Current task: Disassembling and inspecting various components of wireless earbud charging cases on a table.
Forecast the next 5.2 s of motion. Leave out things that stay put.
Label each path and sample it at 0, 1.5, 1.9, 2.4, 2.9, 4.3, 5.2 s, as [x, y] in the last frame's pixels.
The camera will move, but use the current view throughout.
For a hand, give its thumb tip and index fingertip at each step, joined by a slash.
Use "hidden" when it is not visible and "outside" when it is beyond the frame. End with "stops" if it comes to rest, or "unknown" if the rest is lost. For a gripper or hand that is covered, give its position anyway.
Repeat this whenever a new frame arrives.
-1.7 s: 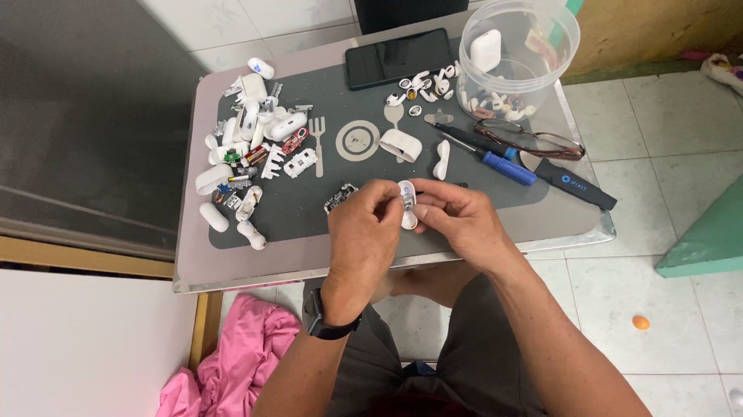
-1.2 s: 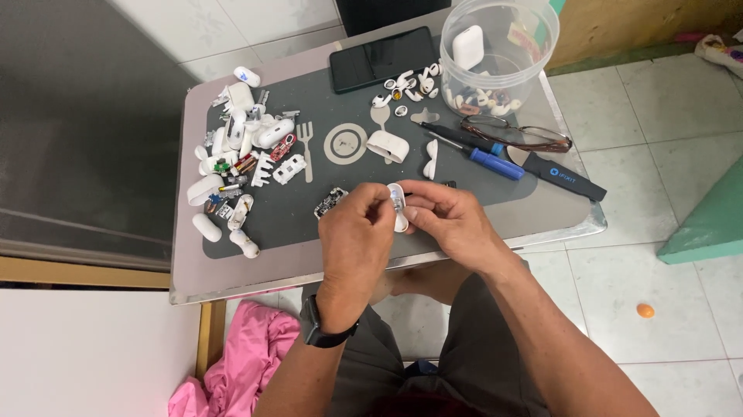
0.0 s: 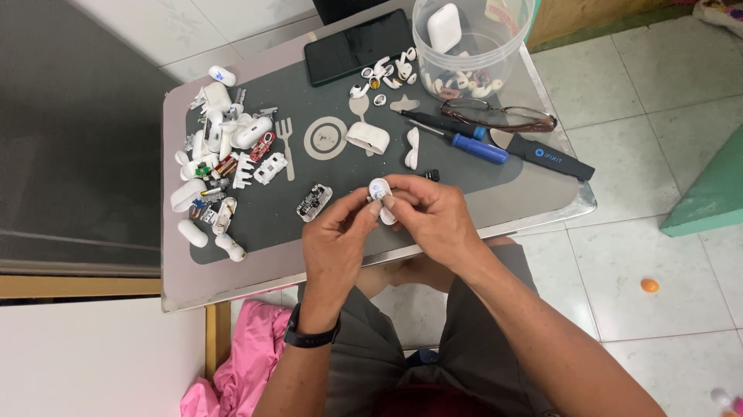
white earbud case lid with metal hinge: [382, 200] [391, 198] [388, 195] [405, 193] [402, 196] [381, 216] [475, 179]
left hand: [379, 205]/[373, 189] [395, 209]/[386, 187] [403, 210]/[386, 194] [426, 212]/[393, 187] [426, 213]/[391, 192] [372, 214]/[376, 205] [404, 152]/[405, 154]
right hand: [388, 201]/[380, 183] [398, 194]/[386, 182] [395, 193]/[383, 181] [400, 187]/[387, 180] [399, 191]/[391, 180] [388, 218]/[382, 191] [483, 191]/[485, 155]

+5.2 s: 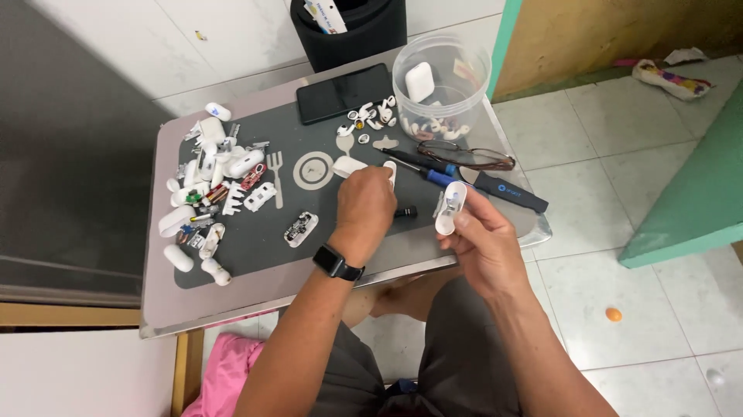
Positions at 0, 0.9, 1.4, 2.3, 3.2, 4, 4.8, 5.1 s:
white earbud case lid with metal hinge: [449, 207] [437, 199] [426, 213] [386, 236] [378, 244] [372, 243] [364, 245] [365, 247]
white contoured lid liner: [390, 174] [434, 198] [426, 213] [383, 234] hidden [372, 244] [365, 245] [366, 247]
left hand: [387, 183]/[387, 185] [435, 211]/[432, 199] [435, 240]/[433, 206] [382, 233]/[383, 223] [371, 240]/[378, 235] [349, 230]/[361, 225] [371, 244]/[369, 234] [372, 247]/[371, 236]
right hand: [456, 218]/[458, 187] [435, 215]/[441, 185] [433, 220]/[432, 193] [390, 247]/[384, 224] [378, 256]/[373, 248] [393, 232]/[371, 229] [395, 245]/[376, 230] [385, 248]/[369, 234]

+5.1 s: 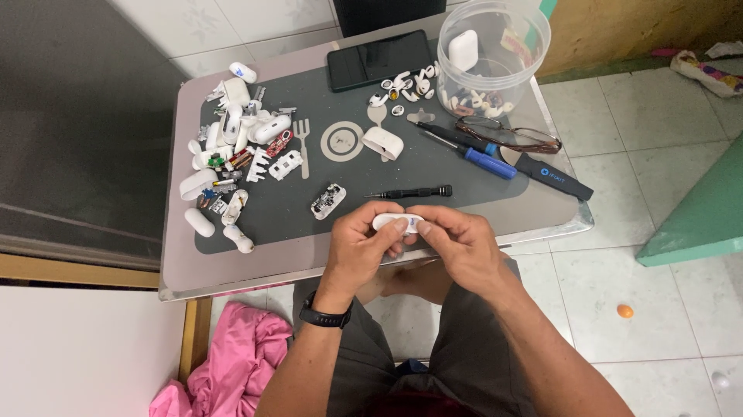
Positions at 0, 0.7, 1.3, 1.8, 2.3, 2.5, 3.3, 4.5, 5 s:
white earbud case lid with metal hinge: [397, 224] [401, 219] [393, 221] [392, 208] [397, 205] [395, 206] [399, 226] [436, 199] [504, 202]
left hand: [404, 224]/[403, 212] [385, 209]/[399, 205] [372, 203]/[399, 199] [372, 202]/[381, 185] [387, 216]/[378, 181] [392, 217]/[380, 183] [393, 217]/[397, 207] [336, 216]/[322, 187] [319, 222]/[301, 194]
right hand: [419, 225]/[403, 210] [409, 217]/[400, 213] [399, 223]/[392, 223] [389, 207]/[373, 204] [408, 210]/[396, 190] [409, 209]/[391, 192] [401, 232]/[394, 224] [438, 200]/[431, 185] [505, 203]/[494, 194]

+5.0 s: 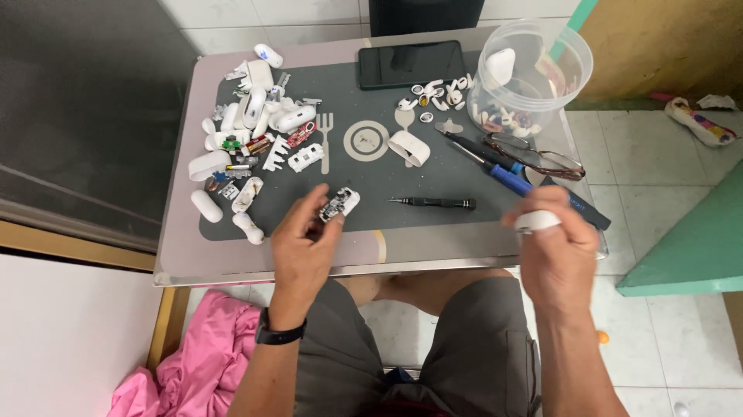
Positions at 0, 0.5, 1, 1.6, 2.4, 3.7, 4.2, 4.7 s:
white earbud case lid with metal hinge: [536, 221] [425, 214] [399, 195] [357, 248] [301, 249] [358, 215] stops
case inner assembly with circuit board: [338, 205] [328, 202] [342, 202] [348, 204] [351, 205] [378, 207] stops
left hand: [339, 219]/[325, 188] [328, 218]/[317, 193] [342, 217]/[337, 196] [363, 256]/[351, 222] [307, 258]/[290, 224] [366, 222]/[357, 194] stops
right hand: [538, 222]/[527, 212] [433, 222]/[425, 199] [422, 201]/[403, 185] [374, 266]/[366, 238] [361, 207]/[352, 194] [379, 223]/[388, 193] [382, 222]/[387, 196] [381, 213]/[384, 193]

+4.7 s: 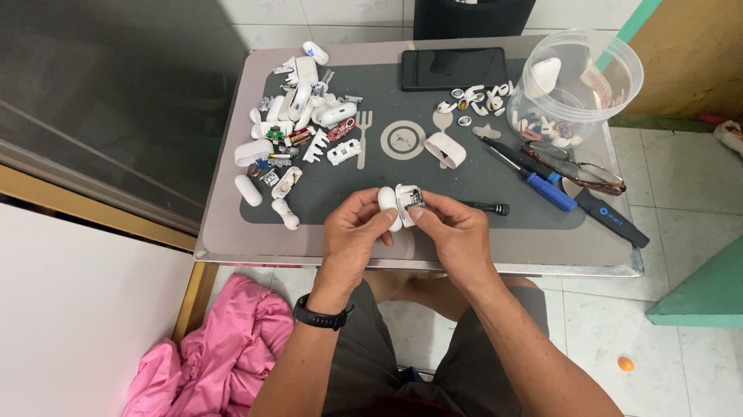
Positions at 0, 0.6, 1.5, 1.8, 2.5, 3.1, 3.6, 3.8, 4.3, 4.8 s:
white earbud case lid with metal hinge: [389, 207] [393, 207] [398, 205] [394, 203] [353, 190] [369, 200] [383, 199] [390, 201] [391, 222] [394, 221]
case inner assembly with circuit board: [410, 203] [411, 204] [412, 206] [409, 204] [366, 191] [383, 200] [401, 197] [404, 199] [402, 212] [407, 215]
left hand: [395, 213]/[390, 193] [394, 214]/[386, 190] [406, 220]/[399, 194] [400, 215]/[396, 192] [358, 202]/[357, 176] [376, 215]/[367, 182] [397, 213]/[377, 182] [402, 218]/[392, 187] [394, 217]/[396, 194] [395, 225]/[399, 200]
right hand: [412, 210]/[416, 190] [419, 211]/[419, 192] [417, 211]/[420, 191] [415, 210]/[410, 193] [427, 303]/[425, 343] [387, 228]/[401, 194] [408, 215]/[406, 211] [408, 215]/[402, 218] [413, 227]/[405, 187] [395, 247]/[413, 191]

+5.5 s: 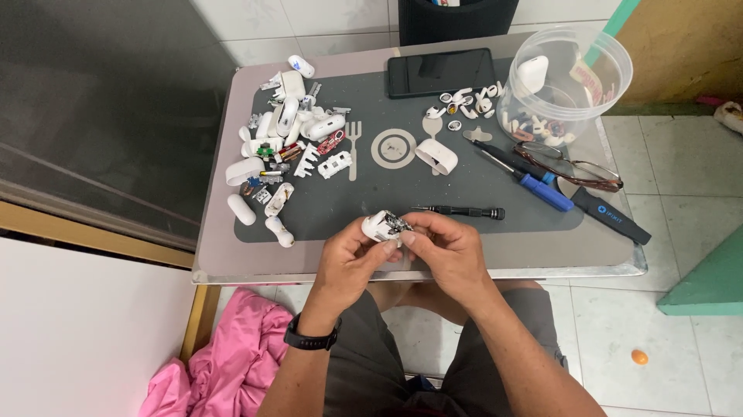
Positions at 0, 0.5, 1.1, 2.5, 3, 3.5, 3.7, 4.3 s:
white earbud case lid with metal hinge: [371, 228] [371, 230] [366, 228] [359, 224] [359, 223] [359, 223] [357, 222] [352, 224]
case inner assembly with circuit board: [389, 226] [388, 229] [383, 225] [375, 218] [373, 215] [375, 216] [373, 214] [368, 219]
white hollow outer case shell: [437, 155] [437, 155] [437, 155] [437, 155] [431, 155] [433, 159] [419, 165] [377, 205]
left hand: [393, 246]/[395, 229] [392, 247]/[394, 232] [387, 244]/[390, 223] [380, 234]/[372, 209] stops
right hand: [404, 237]/[403, 219] [403, 239]/[398, 226] [398, 235]/[392, 220] [451, 181]/[458, 161] [435, 162]/[441, 144] [433, 173]/[437, 146] [422, 180]/[420, 152] [376, 219]/[370, 200]

